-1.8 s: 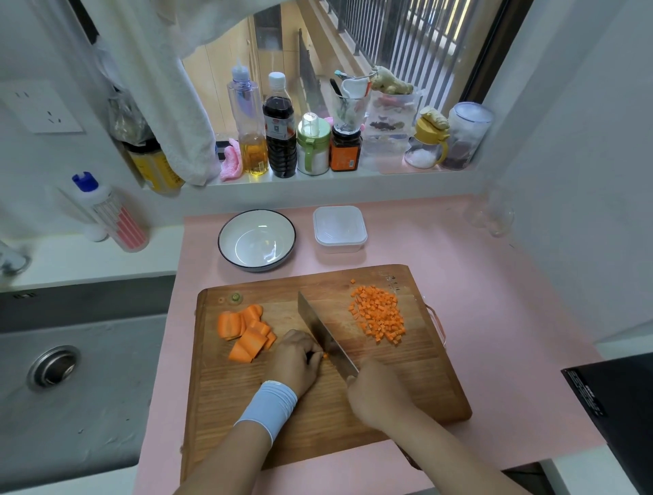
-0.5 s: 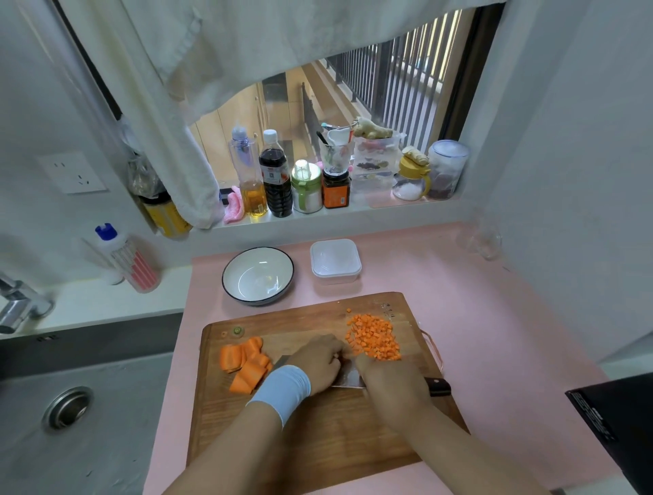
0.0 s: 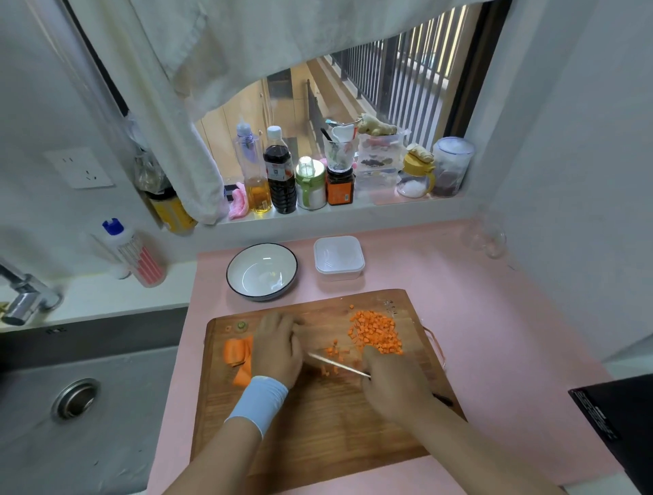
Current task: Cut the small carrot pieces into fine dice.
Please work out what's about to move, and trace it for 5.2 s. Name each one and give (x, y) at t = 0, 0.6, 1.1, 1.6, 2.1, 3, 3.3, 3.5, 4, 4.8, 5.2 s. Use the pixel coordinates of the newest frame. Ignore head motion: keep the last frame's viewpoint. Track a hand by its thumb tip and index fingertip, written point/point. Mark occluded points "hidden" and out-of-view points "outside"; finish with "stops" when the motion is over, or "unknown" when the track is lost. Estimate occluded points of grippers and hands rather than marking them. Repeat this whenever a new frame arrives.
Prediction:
cleaver with dark handle: (345, 367) (356, 351) (334, 348) (337, 345) (335, 346) (326, 351) (322, 347) (321, 346) (319, 350) (317, 344) (317, 343)
carrot piece: hidden (273, 363) (294, 356) (306, 363) (323, 354) stops
left hand: (291, 337)/(301, 326) (272, 383)/(272, 357) (296, 358)/(300, 343) (296, 373)/(308, 355) (318, 366)/(321, 359) (323, 361)/(327, 351) (322, 361)/(325, 351) (322, 361)/(326, 350) (321, 361)/(325, 352) (321, 367)/(323, 360) (320, 373)/(320, 370)
right hand: (364, 371)/(365, 364) (370, 364)/(373, 374) (348, 362)/(353, 371) (352, 361)/(357, 369) (351, 358)/(345, 357) (351, 369)/(344, 365) (346, 364)/(337, 357) (341, 360)/(332, 358) (340, 365)/(331, 359) (341, 361)/(330, 363) (336, 360)/(331, 363)

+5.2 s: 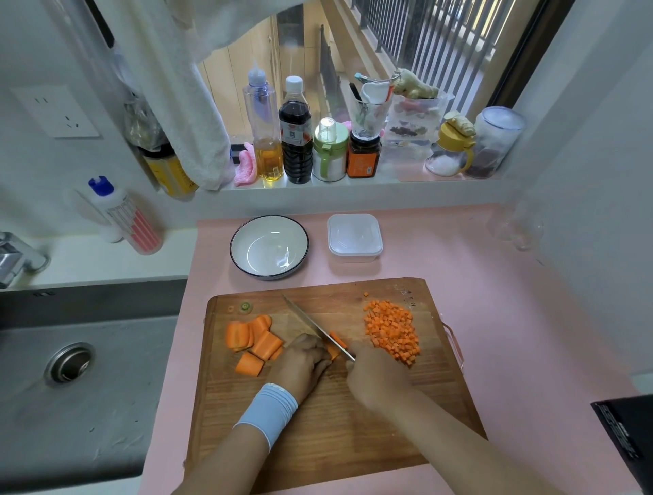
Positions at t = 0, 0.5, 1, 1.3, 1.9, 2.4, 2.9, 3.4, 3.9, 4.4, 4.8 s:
cleaver with dark handle: (330, 338) (329, 342) (328, 341) (328, 342) (332, 347) (329, 345) (330, 342) (361, 318) (355, 337) (350, 342) (349, 346)
carrot piece: (335, 345) (336, 345) (336, 344) (336, 344) (336, 344) (336, 342) (339, 347) (334, 352) (339, 355) (339, 360) (344, 355)
left hand: (328, 367)/(330, 364) (328, 365)/(329, 364) (328, 366)/(329, 363) (330, 356)/(328, 361) (329, 355)/(328, 362) (327, 355)/(328, 360) (328, 355)/(327, 360) (326, 352)/(348, 333) (349, 364)/(337, 335) (343, 377)/(336, 355) (341, 382)/(338, 380)
right hand: (350, 359)/(343, 362) (353, 365)/(348, 362) (354, 367)/(342, 362) (351, 366)/(341, 359) (351, 366)/(350, 370) (354, 369)/(350, 373) (349, 364)/(348, 375) (374, 339)/(374, 346) (371, 360)/(371, 368) (367, 368)/(367, 370) (370, 371)/(367, 372)

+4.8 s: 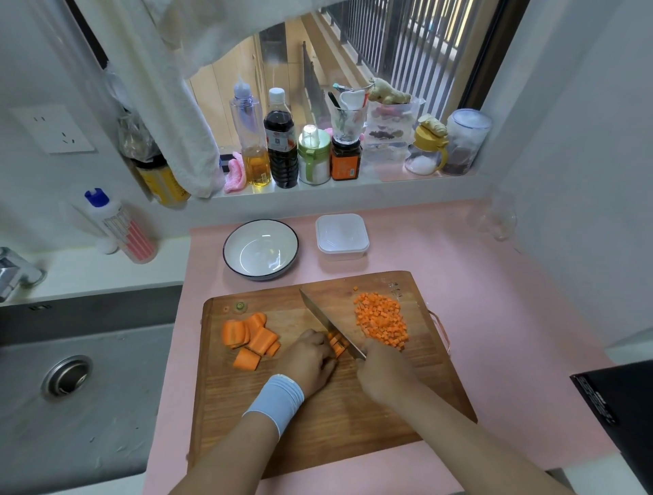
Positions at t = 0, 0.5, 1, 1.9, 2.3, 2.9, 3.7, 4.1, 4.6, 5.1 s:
cleaver with dark handle: (341, 335) (349, 338) (343, 333) (335, 345) (337, 346) (335, 331) (335, 347) (331, 338) (334, 348) (328, 336)
left hand: (335, 370)/(332, 368) (336, 359)/(333, 355) (325, 358)/(331, 351) (337, 354)/(333, 357) (335, 359)/(332, 362) stops
right hand: (362, 356)/(358, 358) (366, 355)/(363, 353) (365, 356)/(362, 358) (358, 361)/(356, 356) (366, 370)/(361, 360) (355, 357)/(351, 354) (363, 370)/(360, 359) (355, 363)/(353, 359) (362, 373)/(360, 365) (356, 363)/(353, 360)

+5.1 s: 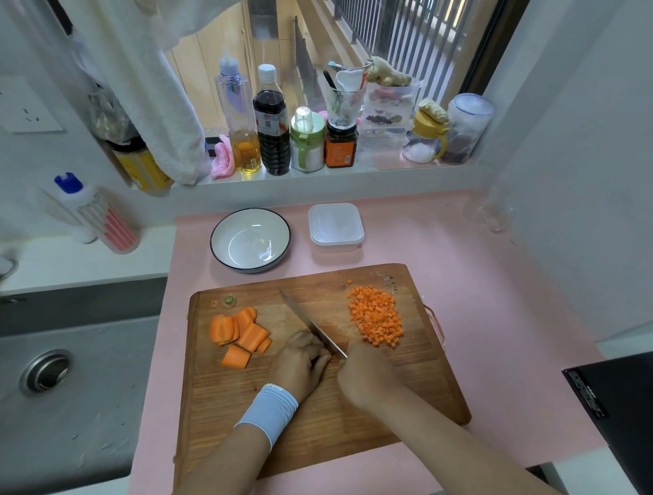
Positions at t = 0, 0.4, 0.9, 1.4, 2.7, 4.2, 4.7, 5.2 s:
cleaver with dark handle: (321, 334) (322, 334) (326, 348) (317, 335) (326, 345) (345, 351) (330, 344) (361, 323)
carrot piece: (330, 346) (326, 349) (326, 344) (327, 341) hidden (335, 327) hidden hidden
left hand: (329, 358)/(329, 359) (325, 360)/(325, 361) (325, 361)/(324, 365) (324, 361)/(325, 363) (324, 361)/(325, 362) (313, 328)/(339, 325) (255, 330)/(268, 314) (262, 342)/(267, 318)
right hand: (350, 362)/(347, 359) (346, 359)/(346, 357) (349, 371)/(353, 364) (346, 362)/(341, 361) (347, 366)/(348, 368) (383, 352)/(367, 338) (342, 365)/(344, 369) (374, 344)/(377, 356)

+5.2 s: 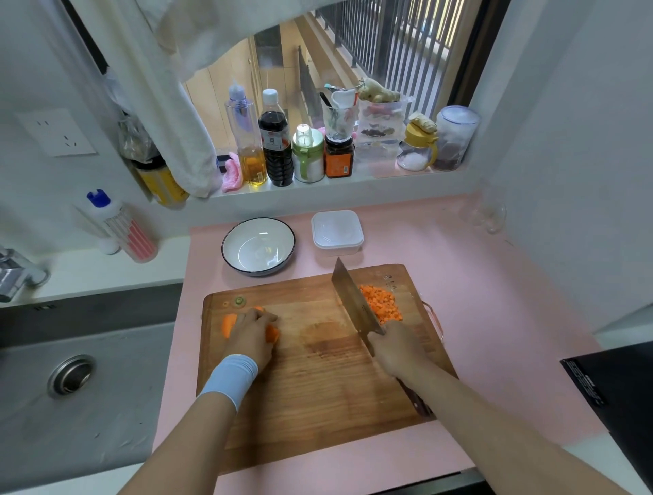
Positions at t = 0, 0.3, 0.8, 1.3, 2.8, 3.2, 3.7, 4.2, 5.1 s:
cleaver with dark handle: (360, 314) (335, 316) (340, 315) (341, 316) (331, 329) (329, 323) (332, 331) (328, 325) (330, 333)
carrot piece: (271, 333) (295, 335) (312, 339) (323, 328) (326, 324) (327, 329) (324, 324) stops
left hand: (270, 336)/(275, 315) (286, 336)/(291, 317) (298, 331)/(311, 315) (333, 331)/(318, 314) (328, 334)/(331, 339) stops
right hand: (373, 333)/(375, 345) (348, 333)/(356, 342) (352, 331)/(359, 340) (357, 331)/(362, 336) (357, 345)/(353, 341) (354, 339)/(351, 339) (352, 340)/(354, 334) (354, 344)/(350, 344) (361, 350)/(356, 347)

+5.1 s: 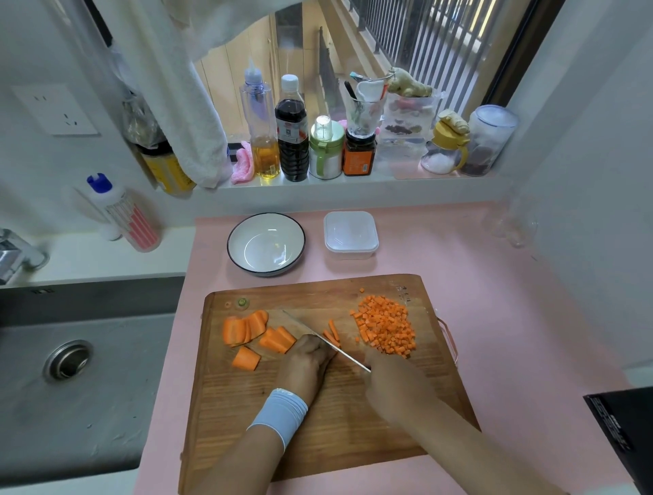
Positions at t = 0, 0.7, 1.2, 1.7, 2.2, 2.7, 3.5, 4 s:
cleaver with dark handle: (337, 349) (333, 341) (339, 349) (333, 341) (355, 330) (358, 327) (347, 339) (336, 349)
carrot piece: (332, 335) (334, 335) (332, 336) (333, 330) (332, 341) (329, 342) (331, 348) hidden
left hand: (331, 349)/(333, 351) (328, 352)/(328, 355) (329, 351)/(329, 356) (327, 353)/(331, 354) (319, 351)/(321, 346) (331, 347)/(332, 325) (325, 363)/(329, 350) (330, 363)/(329, 360)
right hand: (369, 372)/(364, 367) (366, 366)/(356, 361) (366, 372)/(367, 374) (362, 364)/(357, 362) (374, 346)/(379, 352) (372, 347)/(382, 359) (362, 360)/(366, 366) (364, 372)/(366, 358)

